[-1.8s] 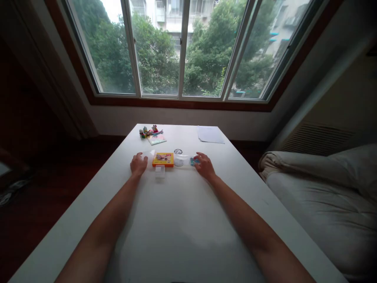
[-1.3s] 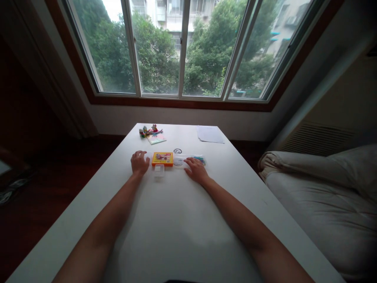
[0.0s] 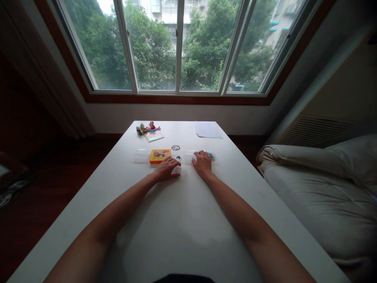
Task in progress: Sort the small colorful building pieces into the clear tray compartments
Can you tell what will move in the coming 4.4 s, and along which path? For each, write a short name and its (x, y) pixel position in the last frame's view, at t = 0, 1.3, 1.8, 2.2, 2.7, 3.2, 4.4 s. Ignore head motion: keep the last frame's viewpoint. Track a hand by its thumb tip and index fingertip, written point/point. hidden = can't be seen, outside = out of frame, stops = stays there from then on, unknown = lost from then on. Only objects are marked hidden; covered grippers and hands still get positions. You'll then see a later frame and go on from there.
small square clear plastic box: (176, 169) (176, 159) (176, 159) (175, 157) (180, 157) (180, 156) (176, 154)
left hand: (180, 175)/(182, 167) (178, 163)/(179, 154) (175, 161)/(175, 154) (177, 158)/(175, 151) (177, 162)/(178, 154) (175, 161)/(178, 151) (165, 157)/(165, 154)
right hand: (194, 158)/(194, 154) (201, 161)/(197, 158) (182, 163)/(180, 158) (180, 160)/(178, 156) (188, 153)/(187, 151) (187, 155)/(185, 149) (183, 161)/(179, 157)

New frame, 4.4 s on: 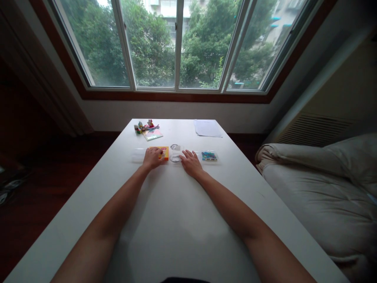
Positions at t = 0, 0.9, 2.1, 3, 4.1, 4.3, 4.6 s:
clear rectangular hinged case: (138, 155) (138, 155) (138, 155) (136, 157) (165, 160) stops
left hand: (164, 157)/(163, 154) (160, 151)/(163, 149) (156, 145)/(156, 140) (137, 161)/(137, 154) (162, 168)/(165, 156) (163, 166)/(167, 161) (162, 166)/(165, 158)
right hand: (183, 162)/(179, 157) (173, 168)/(169, 161) (170, 175)/(166, 168) (163, 171)/(159, 168) (180, 153)/(177, 152) (181, 151)/(178, 152) (181, 150)/(178, 152)

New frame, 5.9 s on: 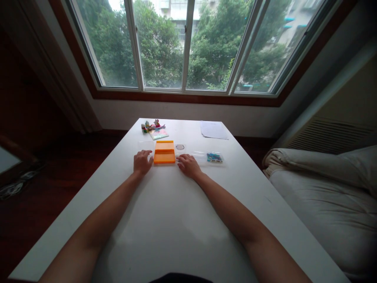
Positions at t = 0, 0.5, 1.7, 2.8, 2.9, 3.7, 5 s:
clear rectangular hinged case: (199, 157) (199, 157) (196, 158) (175, 160) (174, 160) (171, 162) (174, 158)
left hand: (153, 157)/(153, 152) (160, 162)/(163, 159) (160, 162)/(162, 161) (174, 168)/(172, 153) (174, 168)/(172, 153) (173, 166)/(170, 157) (171, 164)/(166, 148)
right hand: (179, 164)/(176, 159) (178, 165)/(175, 160) (196, 160)/(195, 153) (177, 169)/(177, 160) (178, 169)/(176, 160) stops

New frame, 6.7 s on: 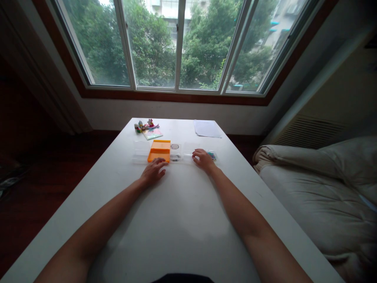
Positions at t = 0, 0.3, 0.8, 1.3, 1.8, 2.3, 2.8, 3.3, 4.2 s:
clear building-piece storage case: (211, 156) (211, 156) (207, 155) (209, 150) (172, 163) (170, 167) (178, 167) (173, 160) (173, 164)
bunch of small colorful building pieces: (211, 156) (211, 156) (207, 155) (208, 150) (172, 164) (170, 168) (178, 173) (175, 165) (175, 168)
left hand: (164, 170)/(169, 165) (165, 171)/(169, 166) (165, 172)/(169, 166) (168, 172)/(172, 166) (173, 172)/(169, 153) (173, 174)/(170, 157) (174, 180)/(175, 160) (171, 173)/(167, 154) (177, 179)/(174, 163)
right hand: (195, 158)/(192, 159) (194, 158)/(192, 159) (206, 157)/(204, 153) (208, 153)/(210, 148) (176, 171)/(172, 162) (177, 169)/(173, 164) (185, 155)/(185, 156) (183, 155)/(180, 160) (177, 159)/(180, 161)

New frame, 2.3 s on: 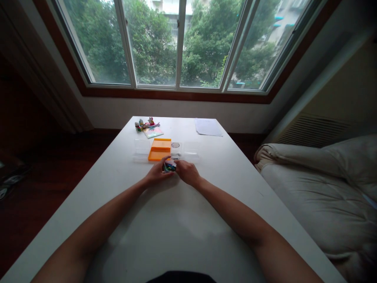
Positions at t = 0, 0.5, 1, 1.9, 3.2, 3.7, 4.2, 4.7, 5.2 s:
clear building-piece storage case: (170, 166) (179, 166) (174, 159) (175, 163) (172, 164) (174, 163) (215, 149) (213, 151) (211, 152)
bunch of small colorful building pieces: (170, 167) (178, 172) (175, 164) (176, 166) (177, 172) (178, 171) (179, 173) (174, 173) (174, 173)
left hand: (174, 172)/(171, 156) (174, 179)/(176, 159) (171, 172)/(168, 153) (177, 178)/(174, 162) (179, 176)/(179, 163) (182, 176)/(182, 164) (183, 178)/(186, 167) (165, 159)/(166, 153) (156, 157)/(154, 150)
right hand: (178, 167)/(173, 162) (186, 153)/(185, 155) (183, 153)/(180, 159) (177, 158)/(180, 159) (179, 164)/(180, 161) (182, 164)/(182, 160) (217, 143)/(215, 147) (216, 151)/(218, 149) (211, 150)/(210, 149)

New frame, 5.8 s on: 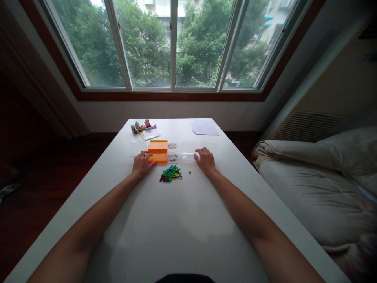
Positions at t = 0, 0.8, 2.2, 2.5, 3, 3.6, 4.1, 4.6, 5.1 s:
left hand: (155, 161)/(153, 156) (157, 160)/(154, 159) (151, 158)/(151, 158) (150, 158)/(150, 158) (150, 157)/(150, 157) (150, 157)/(149, 157) (151, 157)/(151, 157) (148, 158)/(150, 152) (147, 158)/(150, 154)
right hand: (196, 155)/(196, 152) (189, 158)/(192, 157) (192, 157)/(194, 157) (192, 157)/(194, 157) (192, 156)/(193, 154) (177, 156)/(176, 155) (177, 157)/(177, 157) stops

